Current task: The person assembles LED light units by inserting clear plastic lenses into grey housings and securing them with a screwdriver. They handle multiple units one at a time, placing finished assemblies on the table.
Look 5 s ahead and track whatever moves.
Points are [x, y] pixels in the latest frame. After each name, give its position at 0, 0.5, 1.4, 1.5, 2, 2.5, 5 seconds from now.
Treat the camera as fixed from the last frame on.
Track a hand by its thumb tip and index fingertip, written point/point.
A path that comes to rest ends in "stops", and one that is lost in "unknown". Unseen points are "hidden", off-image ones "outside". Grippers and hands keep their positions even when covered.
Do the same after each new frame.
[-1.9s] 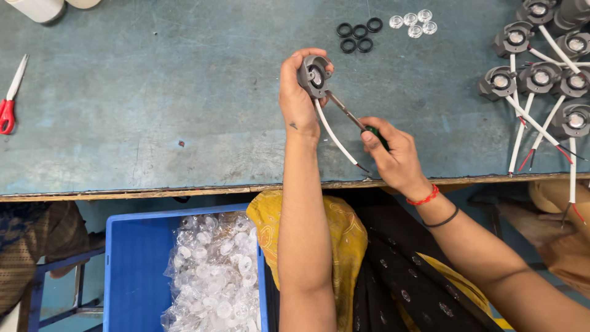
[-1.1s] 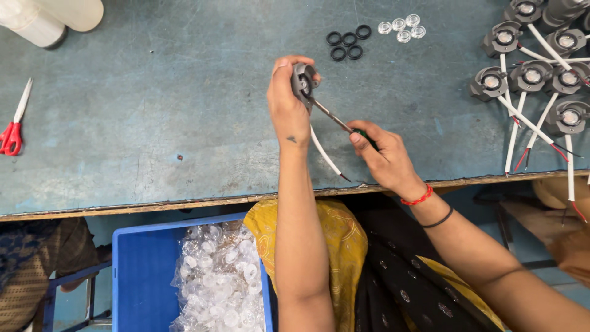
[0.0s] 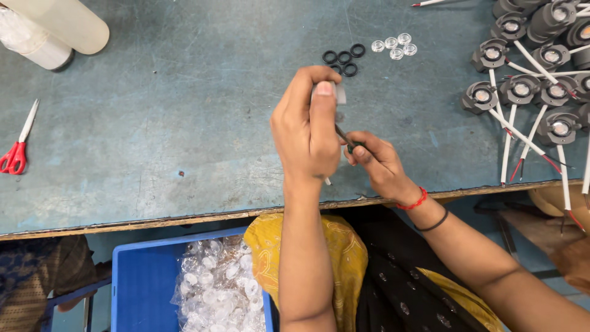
green-handled screwdriver: [347, 140] [347, 146] [366, 143] [367, 143] [383, 149] [461, 143] outside
grey LED housing with white cable: [336, 97] [334, 94] [299, 110] [300, 110] [331, 109] [369, 116] [519, 51]
left hand: [321, 87]/[333, 83] [330, 79]/[335, 83] [275, 85]/[313, 88] [276, 86]/[313, 89] [319, 90]/[335, 90] [346, 98]/[362, 100] [384, 177]/[365, 132]
right hand: [357, 150]/[343, 143] [351, 147]/[336, 140] [371, 147]/[352, 140] [372, 145]/[353, 140] [359, 169]/[347, 150] [428, 163]/[408, 152] outside

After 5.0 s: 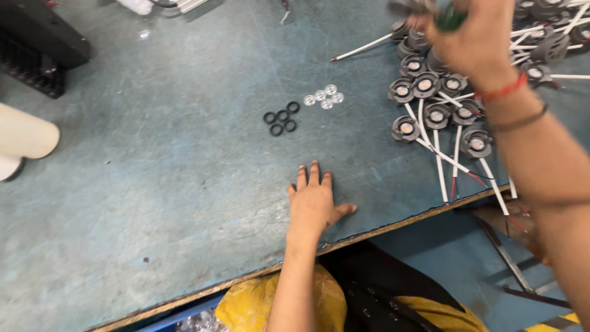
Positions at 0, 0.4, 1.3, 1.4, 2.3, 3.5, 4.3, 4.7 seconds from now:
green-handled screwdriver: [444, 15] [295, 163] [282, 180] [284, 177] [276, 181] hidden hidden hidden
grey LED housing with white cable: [406, 7] [266, 157] [222, 173] [221, 174] [228, 175] [254, 156] [282, 131] [286, 124]
left hand: [351, 211]/[324, 171] [241, 151]/[260, 134] [192, 172]/[217, 150] [191, 174]/[216, 150] [202, 170]/[224, 155] [264, 144]/[260, 140] [298, 120]/[290, 116] [303, 112]/[296, 109]
right hand: [423, 27]/[432, 13] [282, 176]/[282, 151] [283, 185]/[286, 180] [283, 183]/[287, 179] [280, 182]/[287, 183] [286, 190]/[269, 189] [302, 168]/[290, 151] [308, 160]/[295, 147]

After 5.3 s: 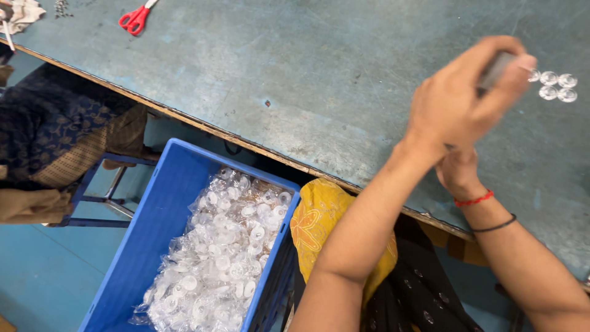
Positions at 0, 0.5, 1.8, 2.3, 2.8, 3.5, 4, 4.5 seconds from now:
green-handled screwdriver: hidden [440, 133] [412, 137] [449, 121] [451, 116] [442, 123] [577, 213] outside
grey LED housing with white cable: [496, 71] [387, 78] [375, 91] [400, 89] [417, 95] [420, 96] [515, 178] outside
left hand: [514, 77]/[509, 70] [367, 56]/[409, 57] [357, 64]/[399, 66] [386, 61]/[423, 63] [402, 69]/[435, 71] [418, 71]/[432, 69] [473, 155]/[471, 135] [446, 157]/[436, 132]
right hand: [459, 131]/[443, 108] [455, 126]/[417, 138] [402, 148]/[404, 142] [441, 124]/[424, 128] [442, 120]/[424, 126] [418, 134]/[419, 133] [542, 201]/[553, 201] outside

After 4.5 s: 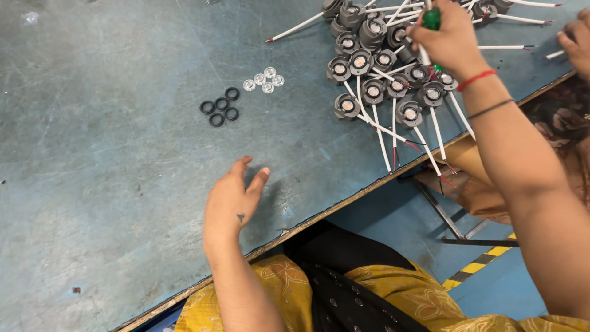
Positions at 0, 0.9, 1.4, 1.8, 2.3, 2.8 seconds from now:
green-handled screwdriver: [431, 20] hidden hidden hidden [211, 132] [249, 104]
grey LED housing with white cable: [336, 114] [392, 46] [392, 46] [392, 46] [392, 46] hidden
grey LED housing with white cable: hidden hidden hidden hidden [201, 154] [193, 162]
left hand: [266, 171]/[247, 158] [256, 175]/[237, 162] [258, 171]/[236, 160] [264, 165]/[238, 150] [177, 154]/[205, 133] [161, 159]/[192, 138]

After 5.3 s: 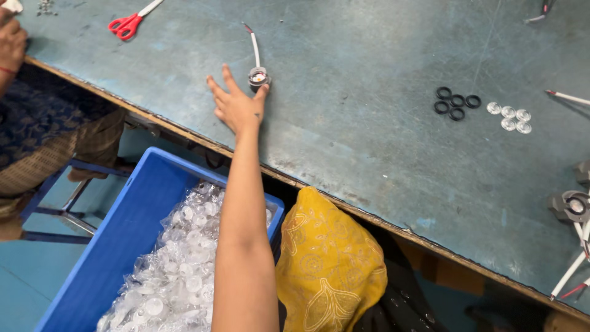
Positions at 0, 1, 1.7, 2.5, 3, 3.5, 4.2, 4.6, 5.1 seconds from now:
green-handled screwdriver: hidden [440, 162] [478, 157] [476, 157] [478, 157] [479, 158] [474, 164] [460, 167] [464, 167]
grey LED housing with white cable: [259, 78] [322, 108] [389, 111] [378, 119] [381, 120] [376, 119] [375, 121] [375, 126] [386, 128]
left hand: [271, 78]/[216, 52] [343, 108]/[329, 93] [380, 97]/[387, 103] [363, 98]/[380, 103] [368, 100]/[382, 104] [358, 94]/[384, 103] [363, 100]/[390, 99] [364, 101]/[393, 106] [387, 101]/[404, 106]
right hand: [553, 187]/[556, 169] [416, 166]/[414, 156] [450, 159]/[452, 153] [452, 159]/[452, 153] [453, 160]/[454, 155] [454, 160]/[455, 154] [453, 163]/[448, 153] [434, 171]/[434, 168] [438, 170]/[439, 164]

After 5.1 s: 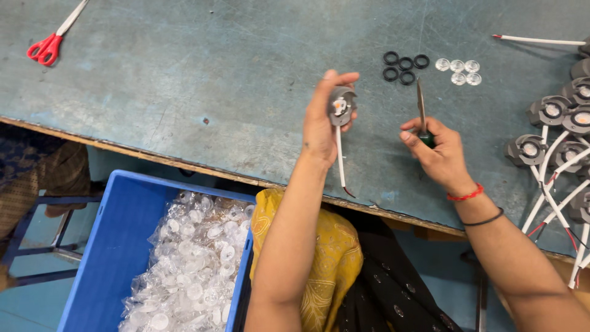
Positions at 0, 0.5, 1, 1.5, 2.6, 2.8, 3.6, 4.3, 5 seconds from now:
green-handled screwdriver: [424, 129] [432, 128] [430, 137] [486, 161] stops
grey LED housing with white cable: [340, 106] [354, 97] [375, 118] [377, 125] [399, 135] [399, 135] [368, 125] stops
clear round plastic lens: [474, 79] [474, 79] [474, 79] [474, 79] [474, 79] [466, 89] [372, 122] stops
left hand: [334, 78]/[355, 79] [372, 89]/[362, 81] [384, 102]/[374, 102] [388, 125]/[379, 116] [389, 152]/[402, 116] [389, 149]/[400, 116] [355, 146]/[361, 108] stops
right hand: [404, 136]/[403, 129] [433, 140]/[437, 126] [432, 142]/[435, 127] [483, 143]/[483, 131] [455, 82]/[475, 71] [457, 86]/[473, 78] [379, 132]/[379, 122] [397, 125]/[378, 119] [387, 131]/[371, 125]

